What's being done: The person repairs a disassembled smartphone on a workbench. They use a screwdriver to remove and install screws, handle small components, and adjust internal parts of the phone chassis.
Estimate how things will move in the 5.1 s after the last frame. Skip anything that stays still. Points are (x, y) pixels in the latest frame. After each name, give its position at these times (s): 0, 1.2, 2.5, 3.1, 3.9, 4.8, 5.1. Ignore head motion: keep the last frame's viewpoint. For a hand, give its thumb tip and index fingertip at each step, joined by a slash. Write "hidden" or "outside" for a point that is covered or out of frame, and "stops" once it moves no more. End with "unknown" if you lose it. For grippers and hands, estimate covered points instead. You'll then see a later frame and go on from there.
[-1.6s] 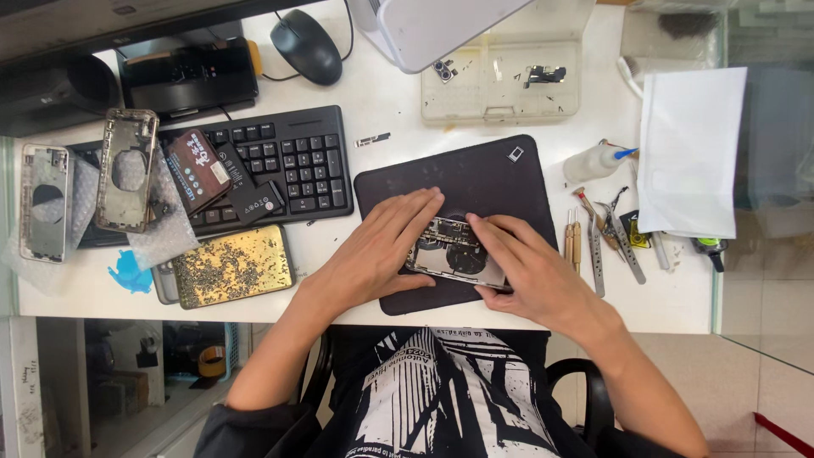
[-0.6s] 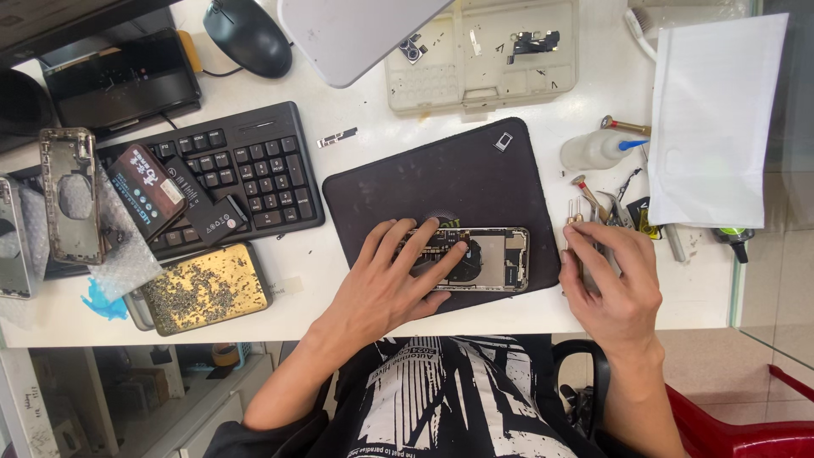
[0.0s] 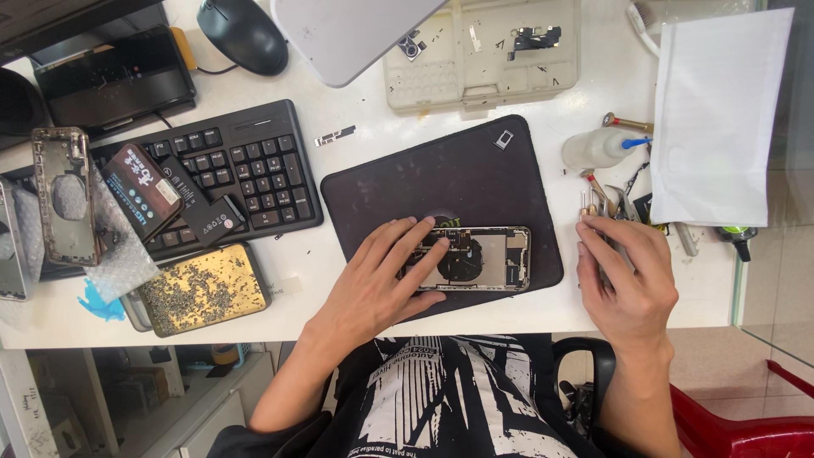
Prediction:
left hand: (442, 298)/(445, 242) (497, 108)/(508, 67) (447, 61)/(435, 24) (488, 58)/(487, 16) (481, 67)/(483, 17) (386, 90)/(390, 65) (385, 247)/(398, 212)
right hand: (586, 243)/(583, 225) (606, 246)/(610, 225) (598, 258)/(593, 240) (598, 262)/(591, 245) (599, 262)/(591, 246) (606, 258)/(600, 242) (623, 241)/(622, 221)

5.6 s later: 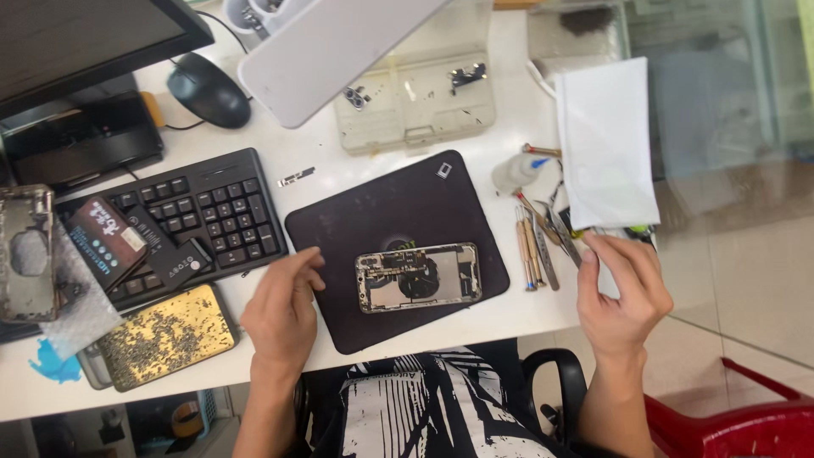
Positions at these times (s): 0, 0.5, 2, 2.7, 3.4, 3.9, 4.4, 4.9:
gold precision screwdriver: (532, 248) (528, 252) (554, 258) (450, 88) (435, 201) (427, 225) (432, 223) (458, 207)
left hand: (299, 269)/(310, 255) (310, 289)/(328, 275) (316, 293)/(324, 278) (326, 293)/(330, 278) (332, 272)/(313, 249) (344, 270)/(333, 259) (341, 262)/(334, 251) (194, 317)/(183, 308)
right hand: (591, 249)/(592, 238) (517, 283)/(525, 270) (537, 253)/(546, 243) (405, 95)/(424, 59) (393, 200)/(428, 142) (386, 229)/(418, 163) (390, 225)/(425, 162) (415, 214)/(440, 166)

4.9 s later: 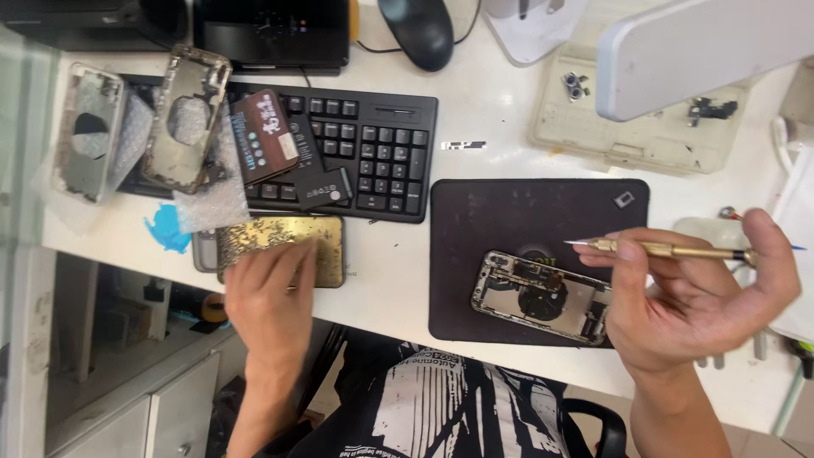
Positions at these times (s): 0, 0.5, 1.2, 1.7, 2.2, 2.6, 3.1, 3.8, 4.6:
gold precision screwdriver: (661, 249) (666, 130) (634, 161) (575, 255) (702, 229) (730, 221) (763, 235) (729, 290) (610, 331)
left hand: (308, 253)/(303, 242) (459, 253)/(466, 233) (463, 249)/(466, 225) (492, 273)/(489, 254) (285, 247)/(276, 236) (485, 205)/(490, 191) (591, 89)/(592, 78) (508, 240)/(511, 232) (531, 333)/(521, 317)
right hand: (630, 246)/(741, 217) (649, 125)/(683, 127) (636, 155)/(660, 142) (579, 248)/(603, 219) (696, 218)/(754, 219) (722, 207)/(779, 207) (744, 216)/outside (726, 280)/(801, 267) (609, 333)/(682, 306)

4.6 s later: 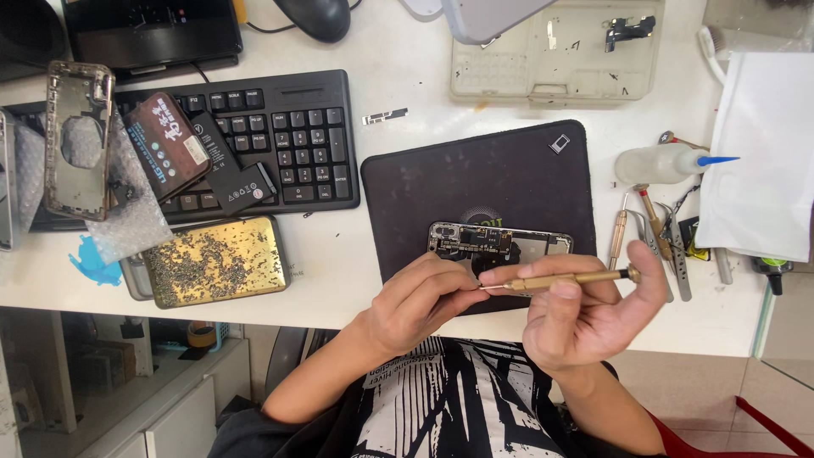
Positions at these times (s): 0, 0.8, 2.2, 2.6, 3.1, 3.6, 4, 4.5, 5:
gold precision screwdriver: (562, 280) (545, 280) (541, 223) (529, 213) (519, 216) (509, 212) (501, 218) (478, 225) (473, 231)
left hand: (488, 295)/(472, 280) (484, 294)/(469, 279) (493, 290)/(481, 236) (490, 286)/(475, 233) (487, 287)/(477, 231) (485, 286)/(473, 232) (484, 289)/(471, 236) stops
right hand: (562, 282)/(630, 242) (546, 283)/(600, 246) (520, 224)/(564, 192) (511, 214)/(549, 180) (499, 219)/(535, 182) (490, 215)/(519, 179) (481, 225)/(508, 183) (463, 233)/(461, 224) (479, 233)/(468, 224)

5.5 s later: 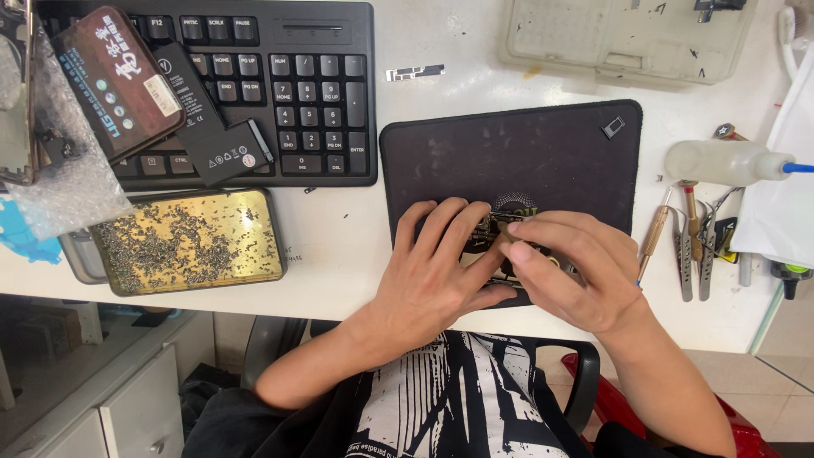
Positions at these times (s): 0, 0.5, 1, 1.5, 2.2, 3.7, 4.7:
gold precision screwdriver: (511, 240) (512, 231) (519, 237) (521, 240) hidden (267, 230) (243, 232)
left hand: (507, 298)/(501, 241) (505, 298)/(500, 245) (510, 296)/(501, 243) (509, 296)/(503, 241) (500, 300)/(492, 246) (236, 303)/(186, 252) (248, 290)/(195, 235)
right hand: (502, 241)/(510, 237) (503, 233)/(526, 226) (496, 238)/(508, 236) (498, 240)/(506, 239) (499, 241)/(508, 246) (275, 233)/(245, 171) (249, 231)/(219, 177)

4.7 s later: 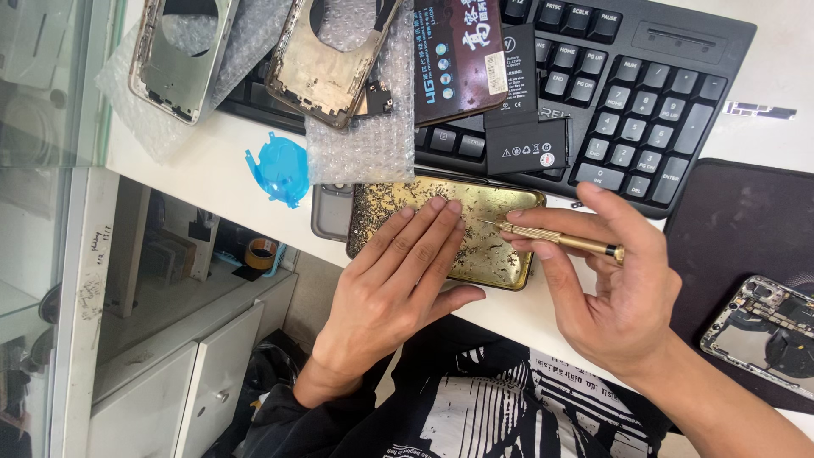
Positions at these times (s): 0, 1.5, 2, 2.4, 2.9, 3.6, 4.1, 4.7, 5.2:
gold precision screwdriver: (560, 239) (577, 237) (578, 238) (575, 241) (776, 340) outside outside outside outside
left hand: (480, 293)/(458, 224) (482, 256)/(475, 250) (481, 256)/(475, 251) (481, 257)/(474, 252) (544, 294)/(536, 258) (768, 384)/outside (769, 380)/outside (775, 380)/outside (760, 373)/outside
right hand: (542, 238)/(587, 180) (578, 235)/(611, 165) (571, 239)/(607, 171) (567, 243)/(602, 175) (737, 329)/outside outside outside outside outside

